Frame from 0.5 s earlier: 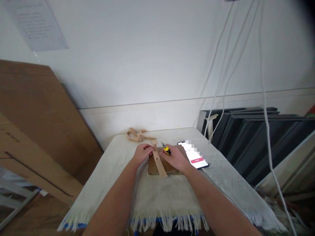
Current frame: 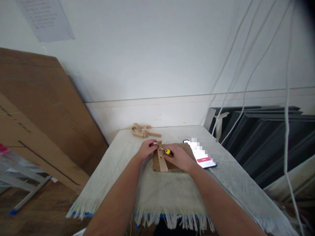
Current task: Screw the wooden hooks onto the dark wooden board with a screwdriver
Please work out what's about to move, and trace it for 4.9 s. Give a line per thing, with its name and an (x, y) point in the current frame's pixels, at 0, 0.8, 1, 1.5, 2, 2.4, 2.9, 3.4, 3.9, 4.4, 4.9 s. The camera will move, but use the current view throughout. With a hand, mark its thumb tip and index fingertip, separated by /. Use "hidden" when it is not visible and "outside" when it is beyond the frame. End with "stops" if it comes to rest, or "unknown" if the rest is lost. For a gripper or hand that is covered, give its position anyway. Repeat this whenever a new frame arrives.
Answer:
yellow and black screwdriver: (168, 152) (168, 153) (167, 154) (167, 155) (169, 152) (169, 152) (170, 150) (170, 142) stops
small metal screw: hidden hidden hidden hidden hidden (148, 149) (152, 141) (152, 139) (158, 145) (158, 148) (158, 148)
left hand: (159, 146)/(159, 145) (158, 145)/(160, 142) (157, 145)/(159, 142) (157, 145)/(158, 143) (143, 146)/(141, 148) (148, 151)/(147, 152) (149, 141)/(151, 142) (154, 140)/(153, 143) (160, 147)/(160, 147) (161, 150)/(158, 153) (161, 150)/(158, 153)
right hand: (165, 155)/(163, 152) (165, 155)/(162, 153) (164, 156)/(159, 152) (165, 156)/(159, 152) (165, 153)/(162, 149) (166, 154)/(162, 151) (166, 152)/(163, 151) (173, 149)/(169, 135) (173, 147)/(168, 137) stops

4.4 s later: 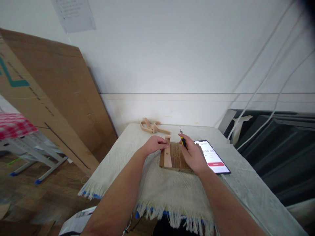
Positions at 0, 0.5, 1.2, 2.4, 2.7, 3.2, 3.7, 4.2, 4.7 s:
yellow and black screwdriver: (183, 140) (183, 140) (182, 141) (181, 141) (181, 141) (182, 139) (184, 138) (171, 126) (173, 131)
right hand: (183, 145)/(179, 135) (183, 145)/(179, 135) (183, 146)/(178, 136) (181, 148)/(178, 138) (181, 147)/(178, 137) (180, 145)/(183, 133) (181, 139)/(181, 142) (172, 125)/(165, 123) (174, 127)/(173, 128)

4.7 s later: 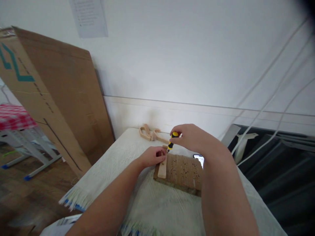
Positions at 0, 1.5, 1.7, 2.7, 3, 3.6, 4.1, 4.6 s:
right hand: (173, 138)/(171, 139) (169, 139)/(165, 136) (167, 139)/(164, 137) (166, 135)/(168, 136) (169, 133)/(167, 136) (172, 134)/(168, 133) (169, 134)/(167, 133) (165, 134)/(166, 135)

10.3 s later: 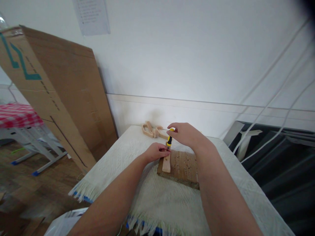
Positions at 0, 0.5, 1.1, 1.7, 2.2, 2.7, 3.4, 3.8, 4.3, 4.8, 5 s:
right hand: (168, 131)/(168, 130) (168, 134)/(173, 136) (170, 133)/(173, 135) (171, 133)/(168, 133) (168, 135)/(169, 136) (169, 133)/(171, 134) (170, 133)/(168, 132) (170, 134)/(175, 136) (173, 133)/(172, 134) (172, 133)/(169, 132) (171, 132)/(174, 135)

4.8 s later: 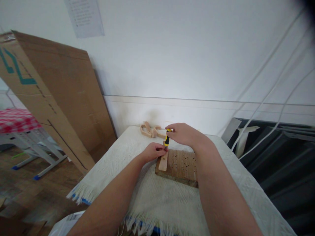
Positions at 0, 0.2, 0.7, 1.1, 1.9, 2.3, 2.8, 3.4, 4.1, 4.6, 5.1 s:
right hand: (168, 132)/(165, 132) (167, 131)/(171, 134) (166, 134)/(169, 135) (164, 134)/(169, 137) (163, 134)/(168, 136) (163, 134)/(170, 136) (167, 131)/(163, 131) (166, 132)/(164, 131) (166, 132)/(165, 134) (164, 134)/(166, 136) (165, 133)/(168, 136)

